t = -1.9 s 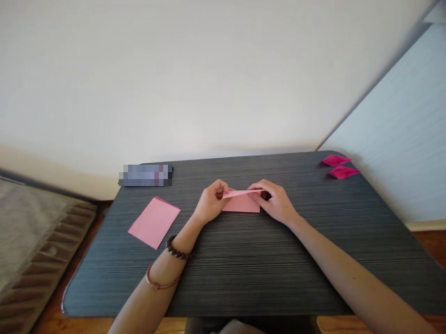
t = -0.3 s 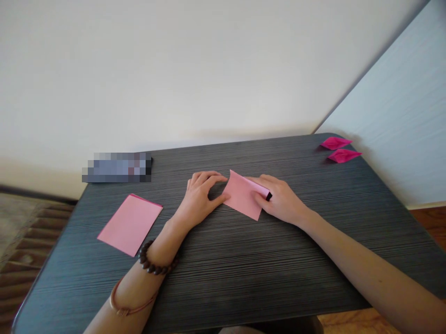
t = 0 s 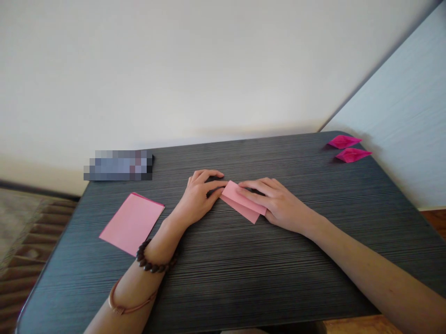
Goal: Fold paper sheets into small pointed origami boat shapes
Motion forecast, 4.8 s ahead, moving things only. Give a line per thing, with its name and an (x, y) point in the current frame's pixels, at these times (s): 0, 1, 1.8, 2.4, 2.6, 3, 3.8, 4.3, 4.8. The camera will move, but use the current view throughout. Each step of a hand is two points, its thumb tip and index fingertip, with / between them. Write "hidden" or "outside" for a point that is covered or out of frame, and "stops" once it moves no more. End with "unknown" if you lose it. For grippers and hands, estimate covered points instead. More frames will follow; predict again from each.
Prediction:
left hand: (221, 188)/(230, 185) (224, 190)/(230, 189) (221, 192)/(234, 191) (221, 192)/(234, 191) (221, 192)/(233, 190) (224, 195)/(233, 191) (227, 200)/(234, 192) (229, 200)/(234, 193) (232, 204)/(232, 194)
right hand: (261, 202)/(236, 192) (253, 201)/(237, 191) (253, 204)/(235, 201) (253, 204)/(235, 201) (253, 204)/(236, 201) (252, 204)/(235, 200) (260, 204)/(239, 204) (249, 202)/(241, 199) (257, 202)/(255, 204)

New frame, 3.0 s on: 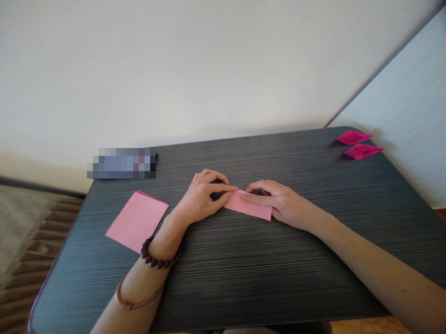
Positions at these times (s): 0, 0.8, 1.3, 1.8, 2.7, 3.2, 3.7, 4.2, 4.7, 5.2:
left hand: (229, 194)/(238, 190) (232, 198)/(238, 191) (234, 198)/(239, 192) (237, 202)/(236, 192) (238, 200)/(248, 190) (241, 200)/(247, 191) (238, 200)/(241, 189) (240, 199)/(237, 196) (239, 199)/(243, 201) (234, 199)/(243, 199)
right hand: (258, 203)/(240, 198) (266, 202)/(245, 202) (255, 200)/(246, 197) (262, 201)/(261, 202) (259, 201)/(252, 194) (261, 199)/(257, 197) (275, 194)/(274, 201) (253, 200)/(251, 196) (254, 201)/(252, 203) (263, 201)/(258, 204)

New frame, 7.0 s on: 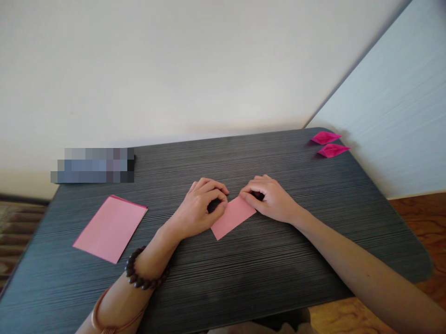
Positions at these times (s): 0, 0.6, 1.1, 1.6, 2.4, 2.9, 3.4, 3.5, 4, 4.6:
light pink origami paper: (233, 215) (228, 217) (229, 208) (227, 205) (224, 202) (224, 203) (227, 202) stops
left hand: (225, 202)/(226, 207) (224, 203)/(226, 206) (227, 200)/(230, 198) (225, 203)/(228, 195) stops
right hand: (243, 195)/(243, 201) (246, 200)/(242, 202) (238, 199)/(240, 199) (240, 199)/(238, 196) (244, 208)/(227, 201) (244, 207)/(228, 200) (244, 207)/(228, 201) (244, 207)/(228, 202) (247, 206)/(235, 205) (245, 202)/(239, 201)

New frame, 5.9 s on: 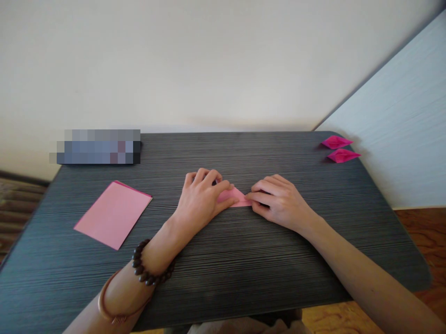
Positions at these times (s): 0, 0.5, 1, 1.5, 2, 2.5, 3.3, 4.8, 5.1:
light pink origami paper: (234, 197) (234, 196) (226, 201) (236, 184) (234, 179) stops
left hand: (234, 198)/(230, 189) (234, 198)/(230, 188) (222, 187)/(229, 187) (229, 195)/(235, 182) stops
right hand: (252, 200)/(247, 200) (260, 201)/(255, 206) (249, 195)/(242, 190) (239, 210)/(238, 193) (243, 196)/(240, 194) (245, 186)/(251, 188) (246, 185)/(249, 186) stops

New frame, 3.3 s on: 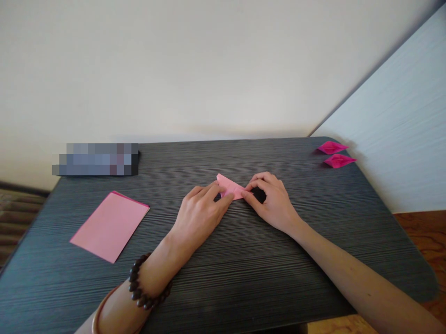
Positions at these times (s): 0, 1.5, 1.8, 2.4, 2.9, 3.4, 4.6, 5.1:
right hand: (244, 193)/(247, 193) (246, 193)/(249, 195) (246, 193)/(250, 195) (246, 194)/(247, 191) (245, 195)/(249, 192) (254, 195)/(249, 190) stops

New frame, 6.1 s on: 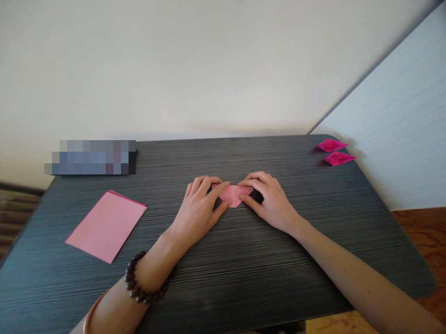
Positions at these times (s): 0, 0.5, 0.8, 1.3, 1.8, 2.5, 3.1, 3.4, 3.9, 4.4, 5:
light pink origami paper: (234, 195) (234, 199) (235, 206) (235, 208) (234, 207) (235, 210) (232, 210) stops
left hand: (228, 201)/(230, 185) (228, 200)/(231, 192) (230, 201)/(232, 199) (230, 205)/(229, 203) (231, 203)/(232, 201) (236, 204)/(237, 202) (217, 215)/(225, 209) (221, 213)/(229, 205) (218, 218)/(226, 210) (214, 221)/(220, 214) (217, 217)/(223, 211)
right hand: (243, 196)/(239, 187) (241, 199)/(242, 193) (240, 202)/(241, 198) (240, 205)/(239, 202) (244, 201)/(245, 201) (246, 203)/(242, 203) (257, 202)/(248, 200) (246, 208)/(238, 201) (249, 207)/(237, 205) (250, 209)/(241, 207) (240, 201)/(242, 202)

